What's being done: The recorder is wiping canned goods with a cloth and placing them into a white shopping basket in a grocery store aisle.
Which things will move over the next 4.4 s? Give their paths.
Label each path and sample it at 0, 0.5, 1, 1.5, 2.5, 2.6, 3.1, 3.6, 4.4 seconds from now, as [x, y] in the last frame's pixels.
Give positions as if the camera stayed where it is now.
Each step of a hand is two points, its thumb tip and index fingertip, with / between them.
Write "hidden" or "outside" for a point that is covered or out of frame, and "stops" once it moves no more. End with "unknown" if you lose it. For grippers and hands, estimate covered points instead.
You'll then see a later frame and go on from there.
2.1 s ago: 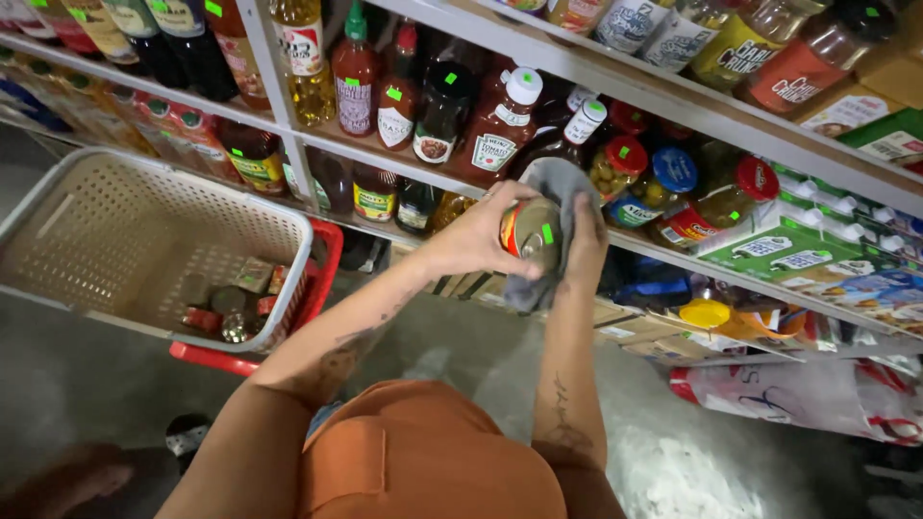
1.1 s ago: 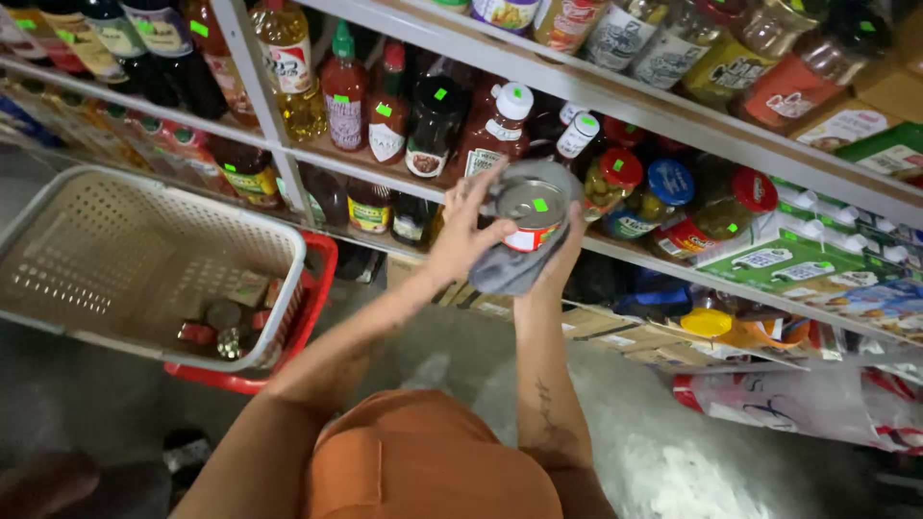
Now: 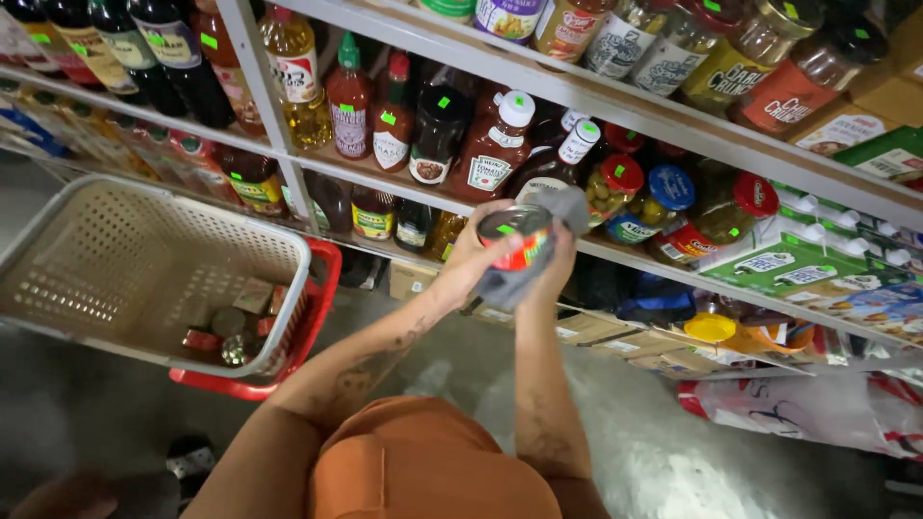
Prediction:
gray cloth: [531, 259] [513, 280] [527, 248] [498, 234] [517, 205] [532, 226] [538, 213] [554, 192] [492, 181]
red-labeled round can: [516, 239] [510, 227] [527, 210] hidden hidden [513, 213] [513, 244] [524, 218] hidden
left hand: [515, 237]/[509, 204] [520, 248]/[510, 187] [529, 216]/[522, 200] [518, 252]/[508, 180] [489, 199]/[528, 207] [496, 205]/[524, 208] [527, 273]/[521, 200] [503, 212]/[528, 211] [517, 256]/[507, 187]
right hand: [559, 228]/[572, 217] [554, 217]/[529, 197] [561, 216]/[565, 194] [524, 212]/[530, 200] [504, 224]/[536, 185] [543, 217]/[557, 193] [548, 195]/[542, 189] [571, 205]/[552, 190] [546, 169]/[544, 161]

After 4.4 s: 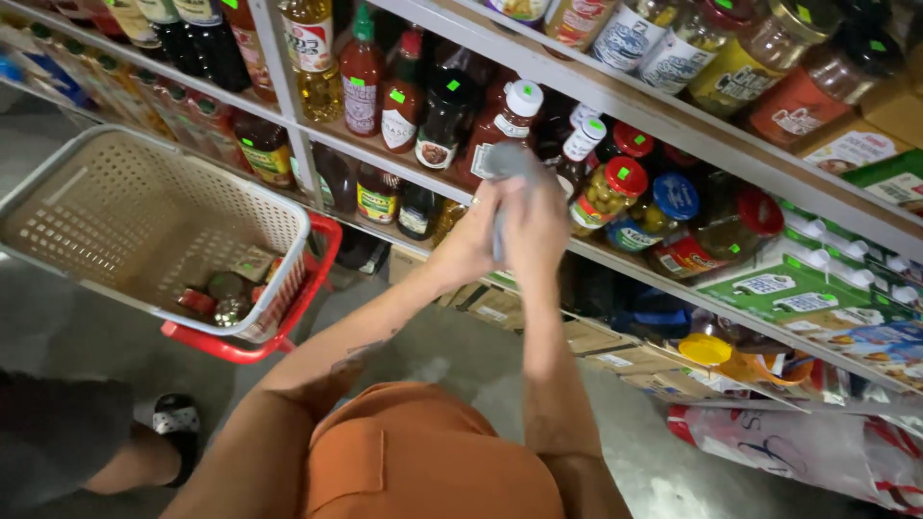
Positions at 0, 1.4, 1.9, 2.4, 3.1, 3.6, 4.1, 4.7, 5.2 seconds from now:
gray cloth: [508, 180] [350, 143] [291, 103] [181, 77] [176, 8] [223, 43] [325, 11] outside [329, 8]
red-labeled round can: hidden hidden [180, 93] outside outside outside outside outside outside
left hand: [525, 257]/[522, 187] [373, 189]/[343, 125] [304, 163]/[258, 74] [191, 91]/outside [195, 66]/outside outside outside outside outside
right hand: [563, 172]/[561, 165] [341, 173]/[349, 153] [278, 130]/[279, 105] [168, 97]/[184, 86] [158, 46]/[162, 16] outside outside outside outside

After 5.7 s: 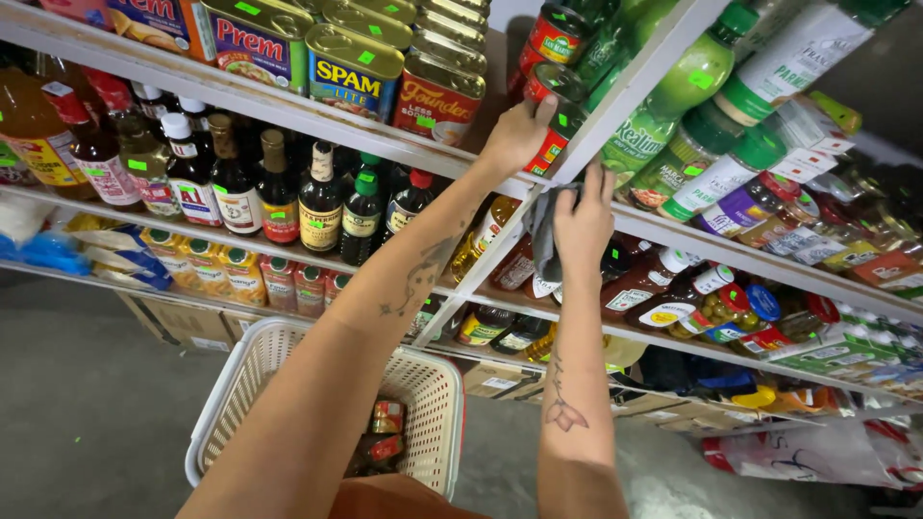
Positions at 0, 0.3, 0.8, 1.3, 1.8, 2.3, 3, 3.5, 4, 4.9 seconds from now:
gray cloth: [545, 234] [539, 245] [403, 428] [410, 429] [377, 427] [425, 341] [463, 287] [491, 292] [449, 280] [465, 277]
red-labeled round can: hidden hidden hidden [393, 471] [377, 433] [389, 355] [415, 313] [444, 295] [425, 270] [431, 307]
left hand: [554, 97]/[542, 112] [548, 116]/[529, 105] [395, 375]/[390, 373] [389, 441]/[384, 442] [361, 412]/[386, 420] [355, 327]/[403, 331] [378, 285]/[413, 264] [469, 343]/[443, 261] [399, 277]/[455, 268] [426, 323]/[420, 288]
right hand: [570, 191]/[596, 153] [565, 208]/[591, 174] [404, 390]/[406, 382] [392, 444]/[382, 429] [383, 448]/[378, 411] [435, 365]/[446, 329] [480, 287]/[455, 260] [486, 307]/[487, 277] [448, 296]/[461, 263] [474, 298]/[464, 279]

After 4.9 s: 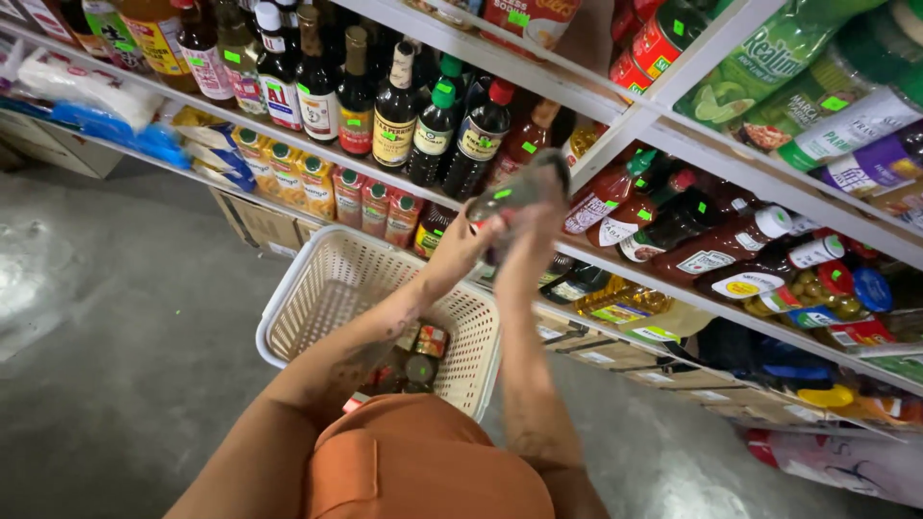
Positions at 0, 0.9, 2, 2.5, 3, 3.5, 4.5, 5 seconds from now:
gray cloth: [539, 187] [530, 234] [527, 208] [539, 197] [520, 205] [530, 201] [503, 217] [529, 227]
left hand: [495, 221]/[494, 194] [509, 206]/[516, 188] [507, 255]/[503, 167] [508, 255]/[511, 172] [492, 203]/[511, 198] [493, 201]/[527, 196] [523, 253]/[522, 195] [514, 214]/[501, 199]
right hand: [545, 207]/[538, 191] [560, 226]/[547, 196] [521, 199]/[541, 187] [526, 199]/[539, 194] [511, 212]/[526, 192] [516, 209]/[537, 183] [510, 189]/[516, 170] [532, 209]/[566, 190]

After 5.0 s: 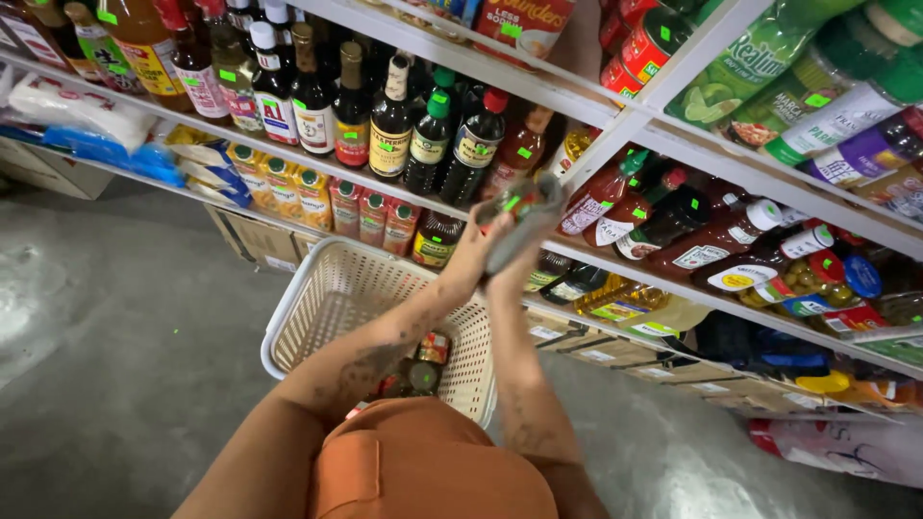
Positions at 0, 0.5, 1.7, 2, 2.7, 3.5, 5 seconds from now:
gray cloth: [525, 228] [557, 223] [491, 246] [527, 250] [540, 263] [578, 132] [589, 102]
red-labeled round can: [511, 206] [520, 221] [504, 223] [525, 210] [512, 199] outside outside
left hand: [510, 215]/[496, 201] [525, 256]/[504, 192] [503, 251]/[495, 210] [534, 240]/[520, 200] [530, 239]/[505, 167] [673, 3]/outside outside
right hand: [527, 209]/[559, 190] [571, 202]/[548, 186] [538, 240]/[549, 210] [529, 235]/[526, 225] [564, 241]/[572, 213] [620, 56]/outside [618, 31]/outside

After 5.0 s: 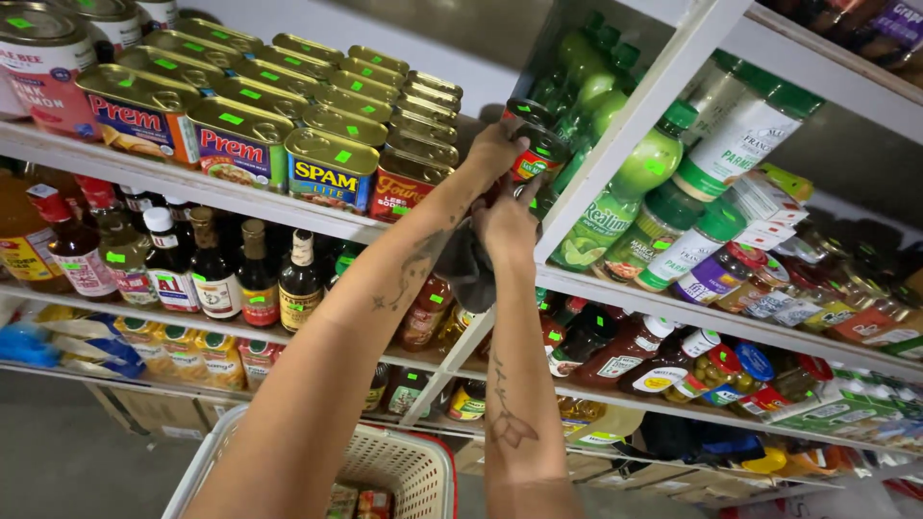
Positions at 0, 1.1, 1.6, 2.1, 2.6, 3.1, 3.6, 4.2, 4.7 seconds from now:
gray cloth: [467, 262] [398, 462] outside outside [371, 512] [395, 424] [465, 434] [467, 380] [507, 385]
red-labeled round can: hidden hidden hidden outside outside [368, 430] [405, 372] [436, 379] [477, 400]
left hand: [526, 138]/[521, 119] [428, 385]/[446, 363] [331, 505]/[328, 508] [360, 512]/outside [354, 494]/[371, 511] [349, 397]/[385, 401] [367, 344]/[409, 329] [418, 353]/[444, 338] [486, 424]/[468, 368]
right hand: [479, 202]/[509, 164] [412, 395]/[415, 372] [385, 510]/[387, 499] outside/[367, 499] outside/[368, 494] [420, 399]/[418, 380] [483, 419]/[482, 395] [474, 400]/[486, 353] [537, 384]/[509, 355]

